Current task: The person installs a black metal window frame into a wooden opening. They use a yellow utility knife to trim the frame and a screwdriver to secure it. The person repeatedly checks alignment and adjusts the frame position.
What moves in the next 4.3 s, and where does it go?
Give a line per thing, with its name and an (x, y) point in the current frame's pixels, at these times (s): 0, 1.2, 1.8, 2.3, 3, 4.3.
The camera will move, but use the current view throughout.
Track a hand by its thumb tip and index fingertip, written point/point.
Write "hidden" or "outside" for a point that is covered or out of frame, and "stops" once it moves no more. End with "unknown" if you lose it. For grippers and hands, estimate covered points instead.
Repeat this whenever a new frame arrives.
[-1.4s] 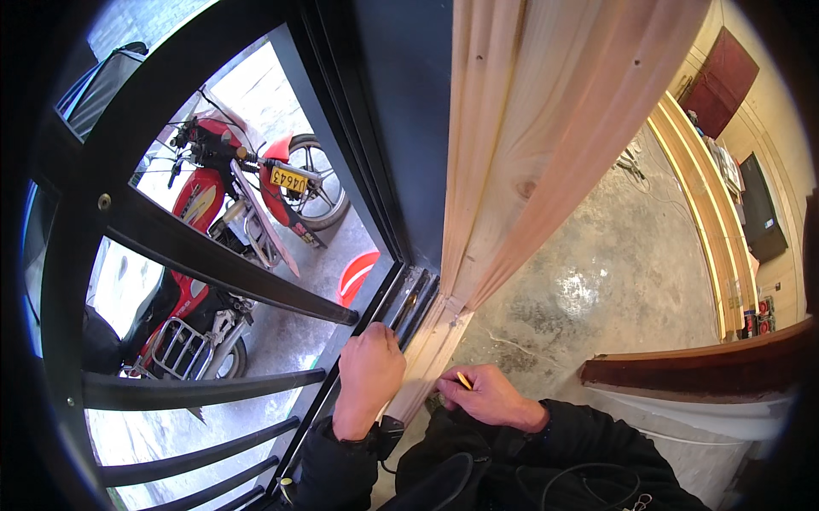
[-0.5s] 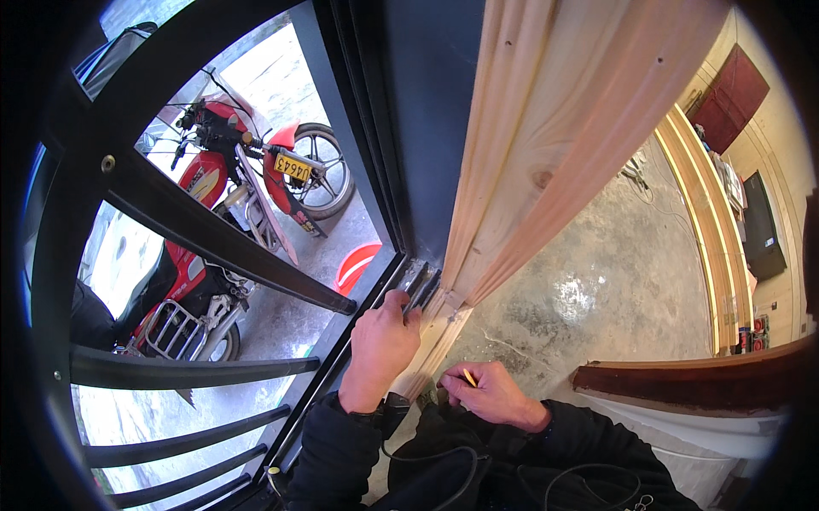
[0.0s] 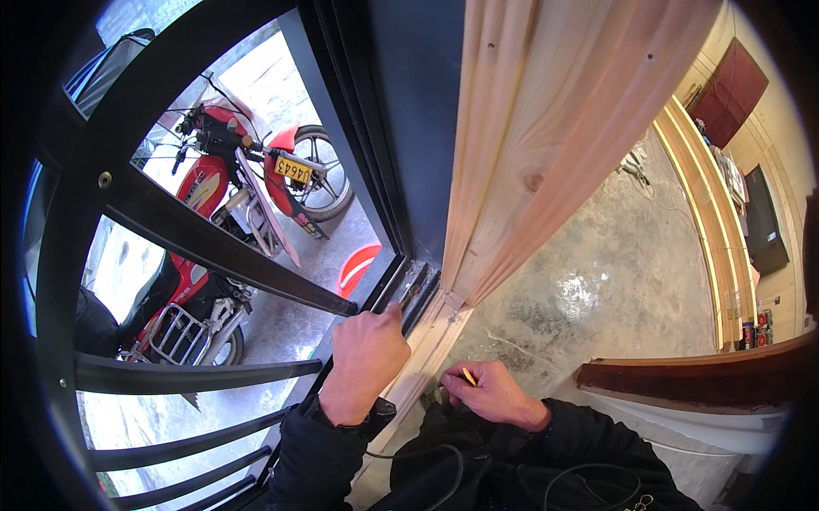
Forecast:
thin yellow-handled small brush: (409, 294) (416, 285) (414, 283) (412, 287) (411, 318) (411, 280)
left hand: (390, 328)/(389, 316) (408, 309)/(402, 310) (404, 315)/(401, 291) (398, 324)/(402, 298) (387, 349)/(391, 332) (392, 316)/(399, 296)
right hand: (445, 380)/(444, 384) (451, 374)/(448, 380) (451, 378)/(448, 383) (448, 379)/(447, 386) (437, 394)/(444, 398) (435, 388)/(442, 396)

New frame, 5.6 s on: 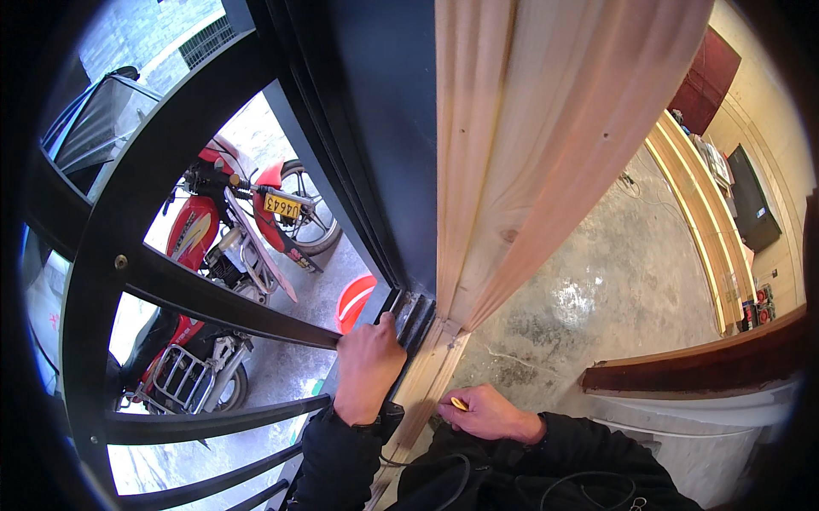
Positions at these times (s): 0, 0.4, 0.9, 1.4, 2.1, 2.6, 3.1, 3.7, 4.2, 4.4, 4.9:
thin yellow-handled small brush: (394, 307) (394, 307) (395, 306) (435, 364) (392, 311) (399, 311) (397, 309) (398, 309) (397, 316) (412, 335) (387, 336)
left hand: (384, 339)/(386, 330) (385, 339)/(385, 327) (385, 339)/(386, 325) (403, 384)/(416, 370) (384, 345)/(381, 338) (390, 339)/(390, 329) (392, 334)/(393, 322) (390, 335)/(393, 322) (387, 340)/(390, 327) (401, 363)/(406, 347) (375, 368)/(375, 357)

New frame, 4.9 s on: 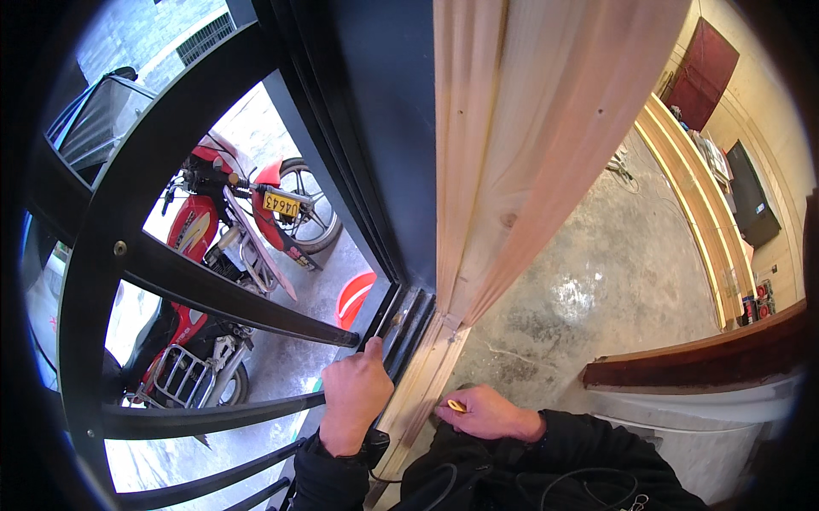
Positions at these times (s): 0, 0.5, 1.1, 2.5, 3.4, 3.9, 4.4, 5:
thin yellow-handled small brush: (386, 331) (366, 354) (393, 315) (417, 351) (392, 303) (382, 307) (377, 315) (411, 336)
yellow-handled flat paintbrush: (454, 406) (456, 404) (457, 403) (451, 410) (450, 355) (429, 348) (442, 371) (461, 384)
left hand: (375, 364)/(375, 353) (355, 382)/(355, 379) (381, 345)/(383, 340) (395, 376)/(399, 366) (384, 335)/(383, 329) (372, 339)/(372, 336) (365, 346)/(363, 342) (392, 358)/(394, 352)
right hand: (438, 411)/(446, 414) (439, 408)/(447, 414) (439, 406)/(449, 412) (434, 417)/(440, 415) (449, 360)/(447, 338) (439, 353)/(442, 341) (442, 376)/(445, 368) (456, 385)/(452, 376)

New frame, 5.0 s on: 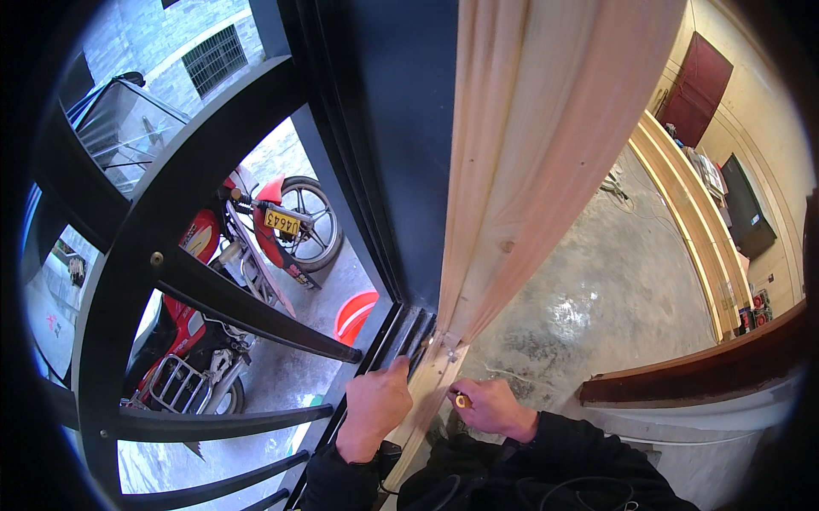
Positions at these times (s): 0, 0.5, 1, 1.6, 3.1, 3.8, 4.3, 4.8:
thin yellow-handled small brush: (412, 353) (393, 323) (395, 321) (377, 355) (422, 409) (402, 376) (393, 368) (369, 372)
yellow-handled flat paintbrush: (461, 400) (456, 403) (456, 406) (455, 406) (467, 415) (452, 403) (437, 411) (449, 412)
left hand: (394, 374)/(396, 368) (388, 351)/(386, 347) (390, 352)/(390, 345) (367, 384)/(366, 376) (418, 418)/(410, 391) (426, 413)/(419, 402) (399, 402)/(401, 405) (364, 397)/(359, 402)
right hand: (455, 400)/(452, 392) (452, 405)/(450, 396) (450, 406)/(448, 398) (448, 408)/(448, 400) (443, 423)/(444, 424) (428, 400)/(426, 402) (413, 415)/(411, 414) (428, 420)/(427, 422)

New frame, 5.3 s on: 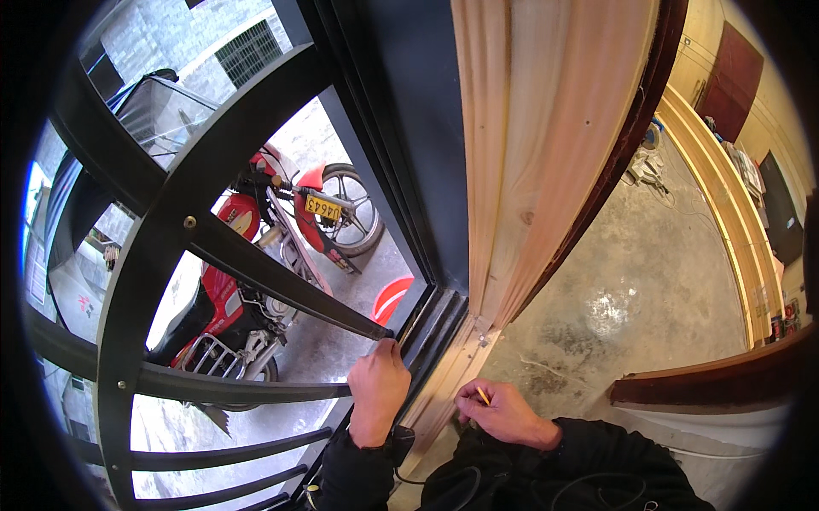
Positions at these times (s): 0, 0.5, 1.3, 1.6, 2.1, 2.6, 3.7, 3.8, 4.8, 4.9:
thin yellow-handled small brush: (402, 337) (418, 320) (425, 310) (427, 311) (425, 313) (456, 357) (427, 303) (427, 303) (420, 310) (420, 310)
yellow-handled flat paintbrush: (481, 396) (486, 392) (478, 367) (461, 336) (445, 316) (484, 363) (505, 371) stops
left hand: (395, 348)/(393, 350) (408, 329)/(411, 330) (414, 322)/(416, 320) (414, 322)/(417, 320) (414, 325)/(417, 324) (434, 369)/(439, 367) (418, 316)/(420, 316) (418, 315)/(420, 315) (407, 326)/(408, 328) (407, 328)/(407, 330)
right hand: (458, 401)/(457, 403) (463, 394)/(461, 396) (468, 372)/(469, 358) (457, 357)/(460, 333) (444, 338)/(444, 312) (481, 370)/(480, 359) (495, 371)/(499, 370) stops

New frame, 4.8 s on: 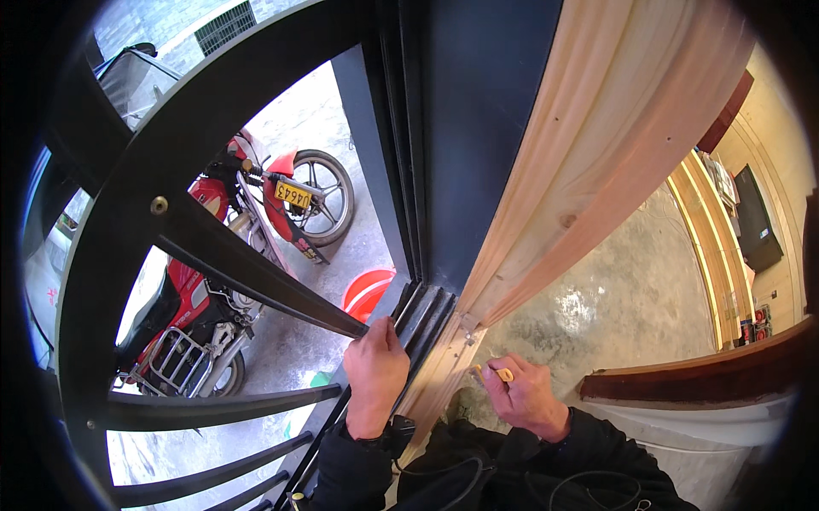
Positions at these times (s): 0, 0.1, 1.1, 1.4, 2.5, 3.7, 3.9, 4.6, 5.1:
thin yellow-handled small brush: (403, 307) (404, 307) (381, 333) (381, 351) (391, 445) hidden hidden outside outside
yellow-handled flat paintbrush: (495, 373) (496, 373) (412, 352) (417, 295) (425, 444) hidden hidden outside outside
black and yellow screwdriver: (297, 502) (297, 502) (297, 502) (297, 502) (297, 502) (304, 495) (298, 469) outside outside
left hand: (391, 323)/(390, 326) (390, 326)/(390, 328) (371, 356)/(371, 353) (374, 376)/(374, 374) (393, 465)/(386, 456) outside outside outside outside
right hand: (485, 373)/(489, 372) (485, 373)/(490, 372) (412, 358)/(412, 345) (426, 305)/(424, 302) (403, 440)/(416, 443) (327, 502)/(306, 498) (325, 480)/(306, 477) outside outside

